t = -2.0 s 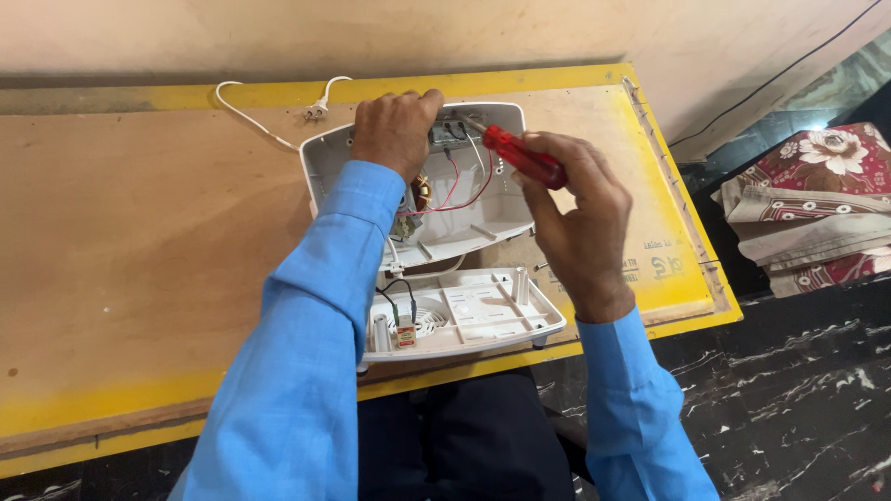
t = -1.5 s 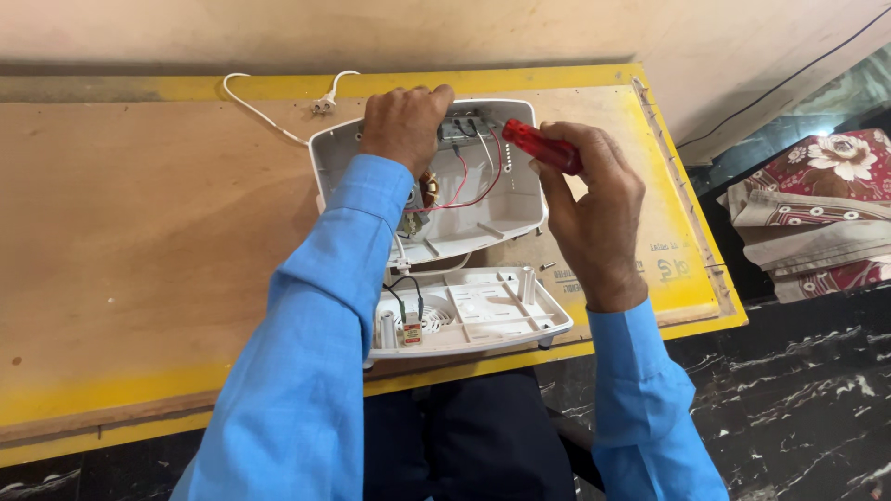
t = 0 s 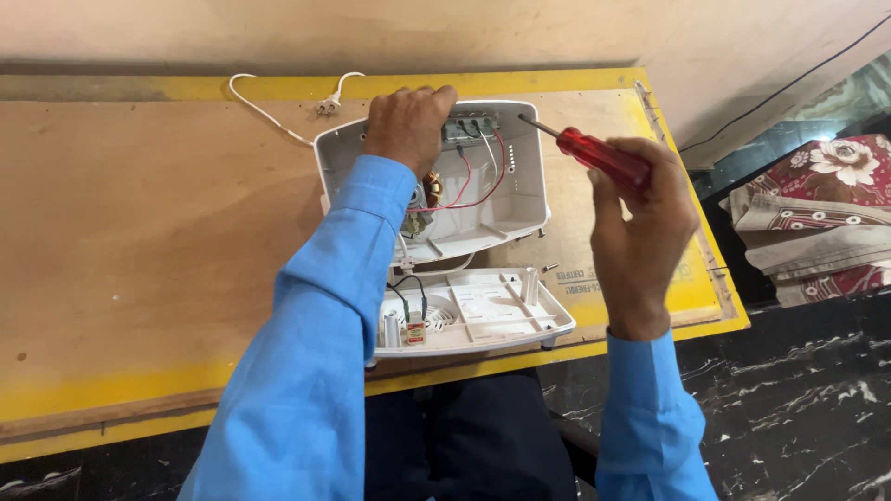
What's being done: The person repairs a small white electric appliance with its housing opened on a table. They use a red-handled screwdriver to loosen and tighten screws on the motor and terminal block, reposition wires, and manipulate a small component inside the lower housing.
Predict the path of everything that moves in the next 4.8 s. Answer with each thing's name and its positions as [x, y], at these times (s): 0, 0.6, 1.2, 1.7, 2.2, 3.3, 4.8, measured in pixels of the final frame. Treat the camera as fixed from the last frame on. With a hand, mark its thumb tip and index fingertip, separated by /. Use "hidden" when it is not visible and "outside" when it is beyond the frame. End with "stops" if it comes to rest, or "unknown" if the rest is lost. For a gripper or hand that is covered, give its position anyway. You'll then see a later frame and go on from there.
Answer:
red-handled screwdriver: [585, 147] [598, 258] [607, 310] [589, 344] [598, 340] [603, 330] [614, 231]
left hand: [434, 107]/[445, 104] [486, 235]/[490, 220] [482, 296]/[481, 284] [465, 343]/[468, 342] [440, 339]/[450, 360] [467, 346]/[476, 327] [321, 158]/[289, 122]
right hand: [591, 170]/[618, 144] [659, 271]/[655, 248] [681, 328]/[670, 301] [667, 341]/[643, 327] [679, 341]/[653, 326] [681, 334]/[658, 321] [651, 237]/[667, 223]

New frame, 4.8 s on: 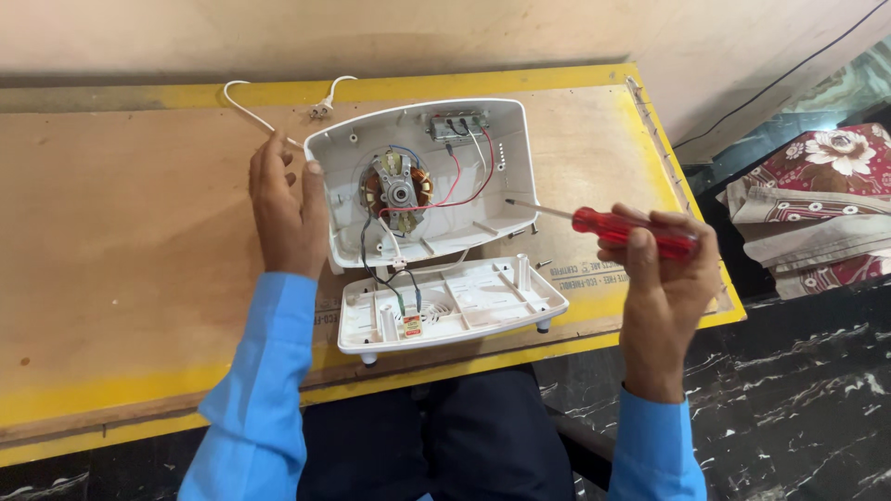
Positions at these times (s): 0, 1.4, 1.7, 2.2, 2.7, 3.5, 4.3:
red-handled screwdriver: [604, 225] [543, 192] [548, 184] [547, 190] [521, 200] [503, 212] [481, 223]
left hand: [314, 161]/[282, 126] [317, 155]/[312, 130] [315, 156]/[310, 131] [316, 154]/[309, 130] [316, 155]/[311, 131] [318, 158]/[312, 134] [319, 165]/[311, 141]
right hand: [640, 230]/[656, 215] [539, 204]/[554, 179] [548, 200]/[564, 176] [545, 203]/[559, 179] [526, 212]/[536, 187] [512, 220]/[514, 197] [492, 231]/[490, 208]

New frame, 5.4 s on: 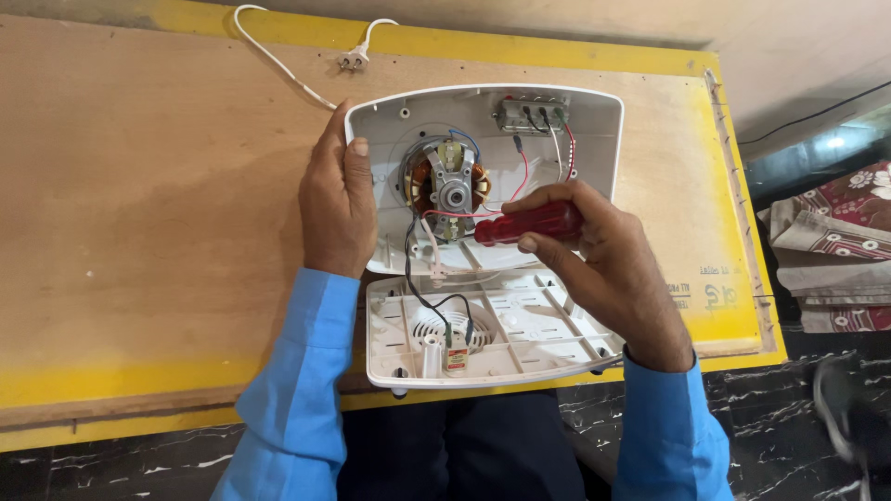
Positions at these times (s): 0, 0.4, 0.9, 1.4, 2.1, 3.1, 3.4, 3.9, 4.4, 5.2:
red-handled screwdriver: [518, 227] [508, 231] [532, 226] [532, 229] [550, 226] [541, 230] [578, 226] [597, 238] [631, 231] [590, 225]
right hand: [520, 243]/[521, 208] [508, 250]/[511, 217] [544, 239]/[549, 212] [543, 242]/[552, 214] [562, 237]/[577, 203] [556, 239]/[570, 211] [589, 234]/[603, 210] [611, 247]/[628, 223] [672, 242]/[704, 224] [620, 234]/[646, 209]

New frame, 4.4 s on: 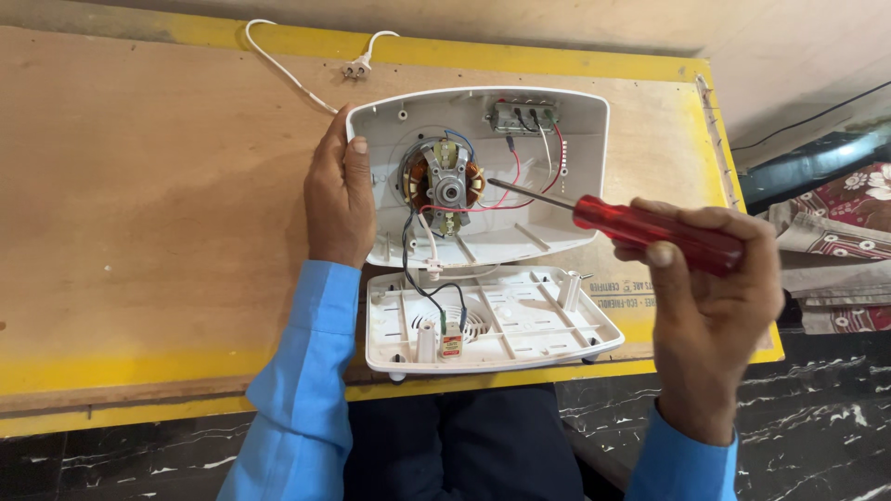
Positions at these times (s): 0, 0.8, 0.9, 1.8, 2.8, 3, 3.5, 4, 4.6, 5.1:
red-handled screwdriver: [617, 223] [579, 219] [584, 218] [596, 207] [619, 283] [610, 278] [601, 272] [609, 272] stops
left hand: [359, 138]/[350, 108] [358, 140]/[349, 109] [359, 138]/[348, 108] [358, 140]/[348, 109] [341, 137]/[337, 107] [339, 138]/[334, 108] [343, 142]/[336, 112] [344, 147]/[336, 114] [354, 152]/[345, 123] [358, 160]/[353, 128]
right hand: [658, 235]/[688, 217] [609, 229]/[634, 205] [613, 229]/[639, 207] [636, 217]/[661, 203] [619, 304]/[636, 305] [608, 301]/[627, 300] [594, 298]/[616, 292] [640, 264]/[645, 258] [526, 297]/[528, 273] [504, 305]/[502, 283]

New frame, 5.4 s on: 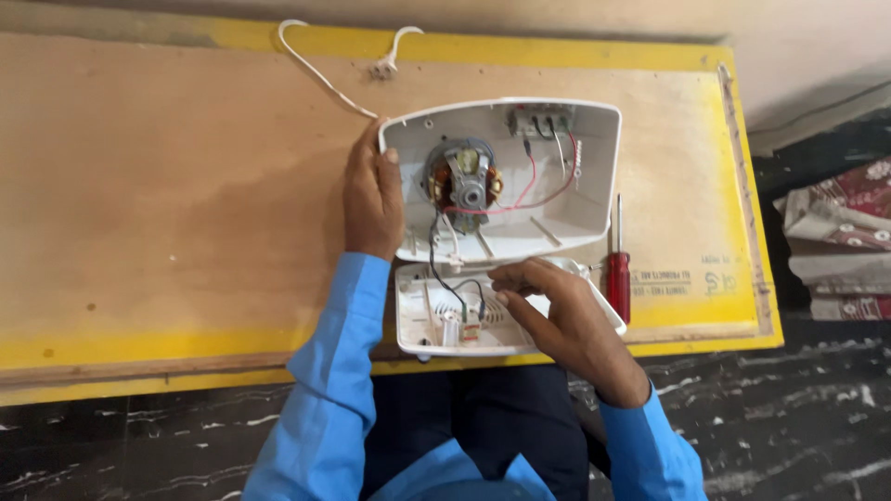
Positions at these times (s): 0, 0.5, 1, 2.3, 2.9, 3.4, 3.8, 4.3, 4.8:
left hand: [389, 151]/[380, 122] [388, 143]/[376, 113] [363, 362]/[377, 356] [429, 334]/[424, 309] [431, 333]/[425, 310] [431, 333]/[425, 310] [430, 333]/[424, 310] [430, 330]/[424, 307] [436, 323]/[428, 300]
right hand: [501, 297]/[496, 279] [482, 314]/[474, 308] [475, 310]/[474, 310] [467, 336]/[480, 320] [470, 331]/[484, 321] [469, 331]/[487, 323] [467, 332]/[486, 325] [471, 330]/[489, 322] [474, 324]/[494, 313]

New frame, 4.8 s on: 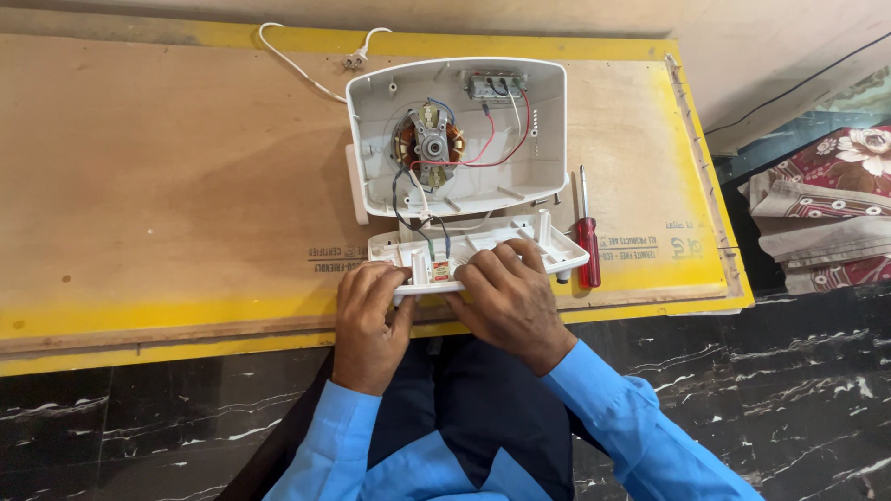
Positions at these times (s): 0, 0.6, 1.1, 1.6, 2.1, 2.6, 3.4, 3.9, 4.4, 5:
right hand: [451, 295]/[469, 280] [448, 296]/[465, 282] [441, 280]/[452, 274] [439, 289]/[454, 274] [437, 287]/[451, 273] [450, 270]/[453, 271] [451, 270]/[454, 268] stops

